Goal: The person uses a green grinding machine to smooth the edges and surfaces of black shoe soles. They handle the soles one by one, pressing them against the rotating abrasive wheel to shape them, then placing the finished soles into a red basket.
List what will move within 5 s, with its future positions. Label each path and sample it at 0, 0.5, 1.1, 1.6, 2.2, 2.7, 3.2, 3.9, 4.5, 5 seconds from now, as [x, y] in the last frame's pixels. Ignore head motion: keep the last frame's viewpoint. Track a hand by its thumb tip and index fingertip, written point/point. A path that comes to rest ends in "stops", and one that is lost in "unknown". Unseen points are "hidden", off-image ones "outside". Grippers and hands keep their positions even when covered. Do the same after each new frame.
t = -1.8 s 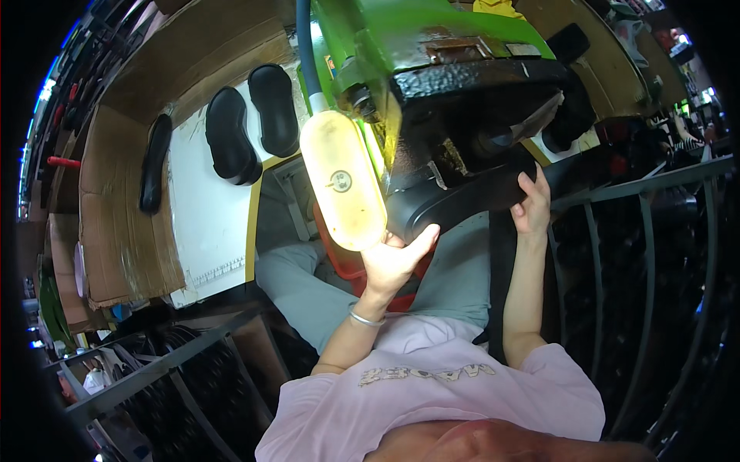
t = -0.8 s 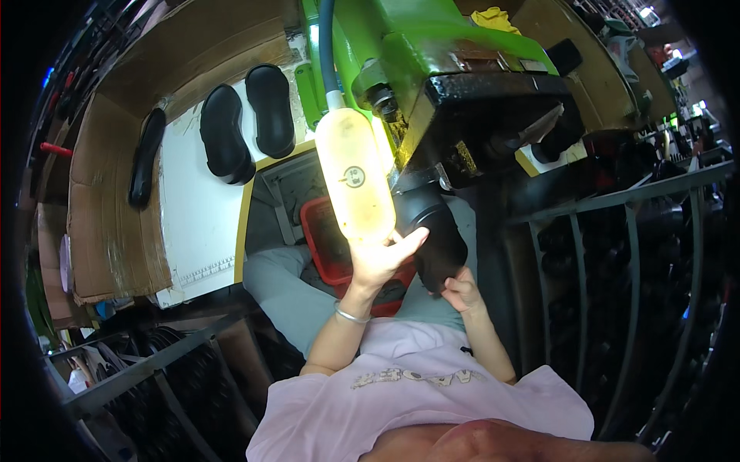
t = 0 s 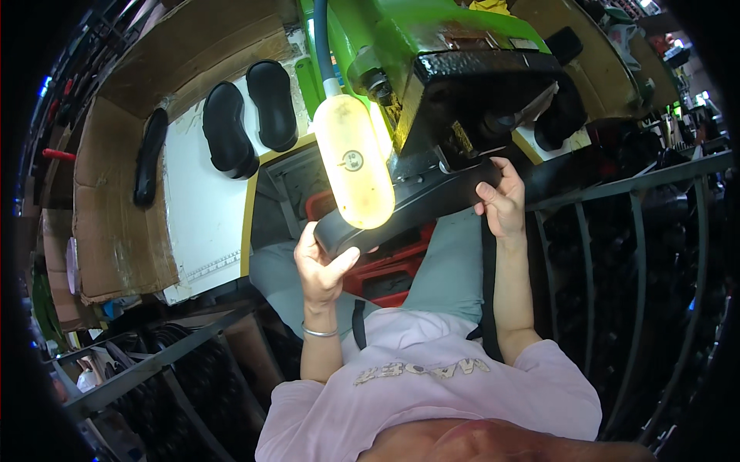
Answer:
black shoe sole: [410, 203] [429, 194] [382, 225] [414, 209] [393, 213] [380, 230] [405, 210] [414, 227] [452, 191] [436, 189]
left hand: [358, 251]/[343, 222] [375, 228]/[360, 204] [337, 267]/[325, 254] [355, 196]/[357, 192] [346, 241]/[323, 221] [350, 270]/[327, 254] [399, 201]/[374, 210] [411, 204]/[403, 204] [409, 205]/[396, 193] [372, 220]/[357, 208]
right hand: [479, 186]/[484, 160] [495, 170]/[501, 148] [427, 198]/[439, 176] [470, 199]/[482, 181] [453, 181]/[459, 169] [413, 198]/[426, 182] [437, 194]/[443, 179] [400, 288]/[392, 253] [520, 159]/[515, 144] [495, 178]/[503, 145]

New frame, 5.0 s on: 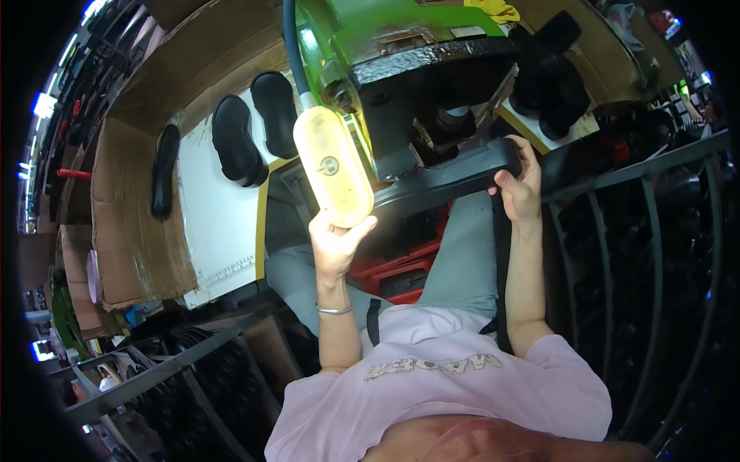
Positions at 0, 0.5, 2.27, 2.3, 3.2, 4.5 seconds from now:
black shoe sole: [437, 185] [448, 180] [386, 200] [387, 200] [407, 191] [376, 221]
left hand: [377, 219]/[361, 208] [398, 202]/[370, 211] [360, 215]/[346, 204] [360, 210]/[349, 200] [383, 216]/[352, 200] [334, 223]/[312, 214]
right hand: [496, 171]/[503, 137] [500, 153]/[510, 117] [421, 209]/[439, 173] [422, 209]/[440, 173] [460, 175]/[464, 140] [417, 208]/[429, 177]

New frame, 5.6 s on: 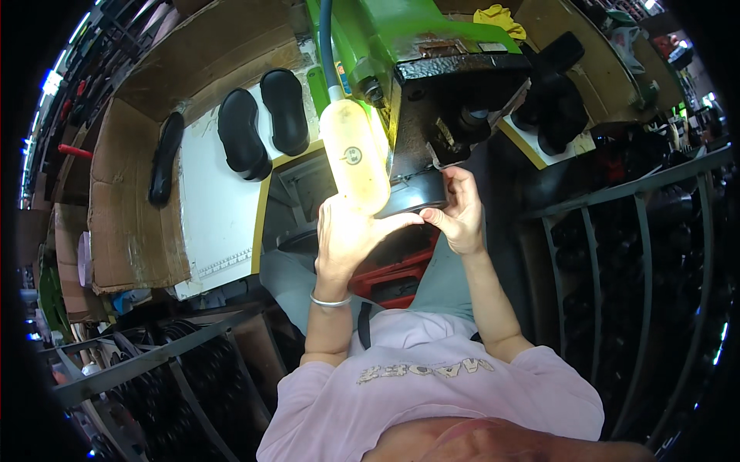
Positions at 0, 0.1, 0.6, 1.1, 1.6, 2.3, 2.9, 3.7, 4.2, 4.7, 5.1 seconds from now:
black shoe sole: [382, 208] [387, 208] [389, 214] [371, 222] [389, 209] [280, 105] stops
black shoe sole: [165, 159] [165, 159] [165, 159] [165, 159] [165, 159] [156, 155] [212, 249] [425, 234] [458, 208] [445, 193] [468, 182]
left hand: [409, 221]/[383, 191] [408, 227]/[382, 200] [401, 233]/[378, 223] [388, 236]/[379, 215] [409, 216]/[386, 196] [170, 176]/[157, 173] [265, 289]/[251, 294] [433, 222]/[425, 206] [427, 228]/[411, 207] [398, 240]/[379, 202] [420, 218]/[405, 196]
right hand: [421, 214]/[442, 173] [414, 217]/[438, 178] [395, 229]/[422, 197] [419, 235]/[429, 186] [427, 209]/[440, 168] [310, 135]/[292, 121] [358, 219]/[345, 188] [419, 284]/[412, 256] [517, 202]/[522, 183] [506, 165]/[515, 139] [528, 141]/[538, 114]

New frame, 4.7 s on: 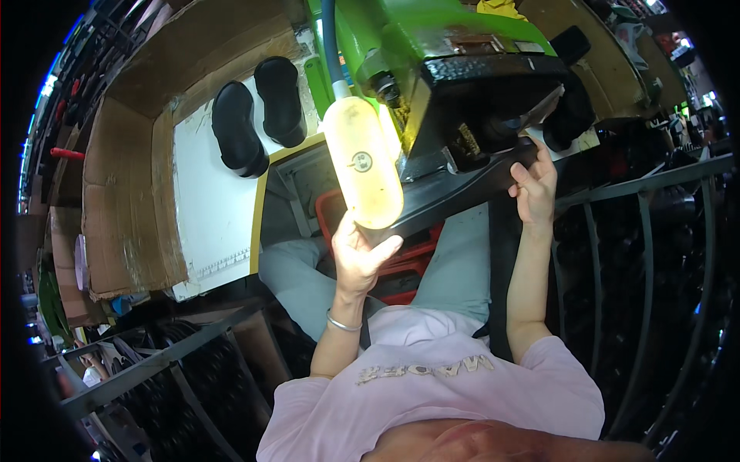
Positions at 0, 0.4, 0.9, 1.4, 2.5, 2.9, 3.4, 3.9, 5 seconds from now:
black shoe sole: [451, 192] [474, 180] [426, 199] [422, 197] [430, 191] [399, 208] [410, 206] [400, 212] [378, 224]
left hand: [401, 239]/[381, 200] [424, 217]/[408, 194] [368, 237]/[347, 208] [362, 231]/[340, 201] [424, 205]/[387, 188] [382, 221]/[348, 214] [378, 235]/[357, 205] [365, 241]/[339, 223] [347, 265]/[322, 263]
right hand: [513, 162]/[522, 135] [536, 138]/[546, 110] [487, 160]/[495, 126] [490, 168]/[496, 139] [479, 169]/[484, 155] [435, 187]/[444, 170] [482, 165]/[484, 159] [474, 171]/[477, 158] [448, 192]/[453, 161]

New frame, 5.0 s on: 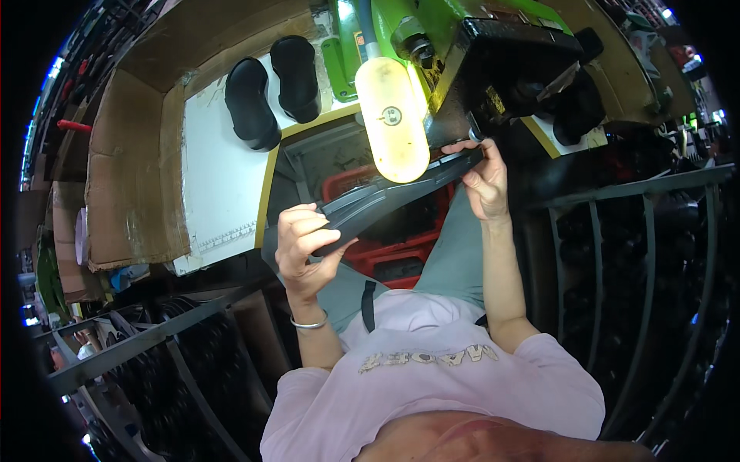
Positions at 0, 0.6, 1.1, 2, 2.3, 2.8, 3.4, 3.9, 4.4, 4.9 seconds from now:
black shoe sole: [393, 194] [417, 180] [381, 199] [399, 194] [393, 199] [413, 197] [406, 199] [453, 207] [460, 183] [453, 204]
left hand: [357, 239]/[332, 234] [382, 211]/[357, 193] [324, 227]/[297, 211] [392, 185]/[372, 177] [375, 194]/[359, 192] [419, 172]/[403, 169] [406, 191]/[395, 192] [436, 190]/[427, 180] [423, 192]/[412, 174] [455, 169]/[451, 167]
right hand: [460, 173]/[466, 144] [488, 141]/[490, 125] [442, 166]/[452, 150] [441, 168]/[448, 156] [422, 178]/[436, 166] [450, 173]/[456, 160] [415, 188]/[425, 171] [462, 255]/[457, 231] [509, 197]/[512, 176] [438, 253]/[431, 233]

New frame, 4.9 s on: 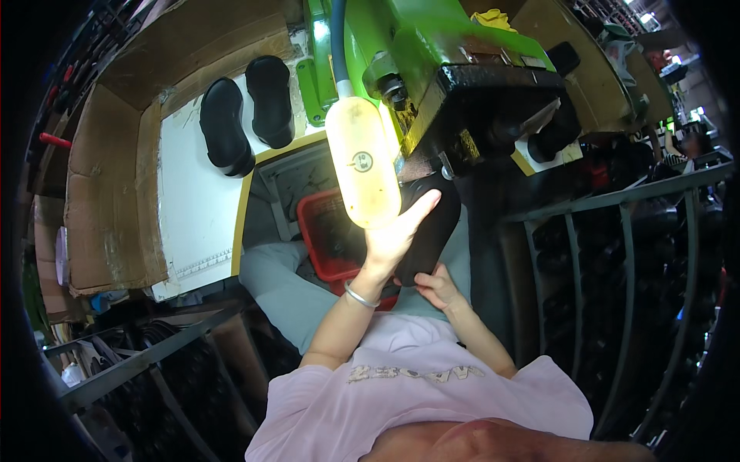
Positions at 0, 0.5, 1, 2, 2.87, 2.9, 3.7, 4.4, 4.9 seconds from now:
black shoe sole: [428, 229] [441, 218] [443, 208] [448, 192] [444, 192] [444, 193] [416, 203] [392, 212] [374, 222]
left hand: [429, 195]/[425, 194] [395, 212]/[388, 202] [392, 219]/[385, 206] [394, 208]/[387, 202] [399, 207]/[384, 203] [398, 208]/[383, 205] [384, 224]/[363, 208] [368, 223]/[343, 209] [355, 232]/[330, 217]
right hand: [415, 276]/[407, 256] [486, 244]/[494, 216] [495, 214]/[507, 179] [500, 178]/[512, 140] [491, 186]/[507, 140] [491, 186]/[507, 139] [461, 204]/[480, 150] [427, 213]/[454, 157] [413, 224]/[444, 175]

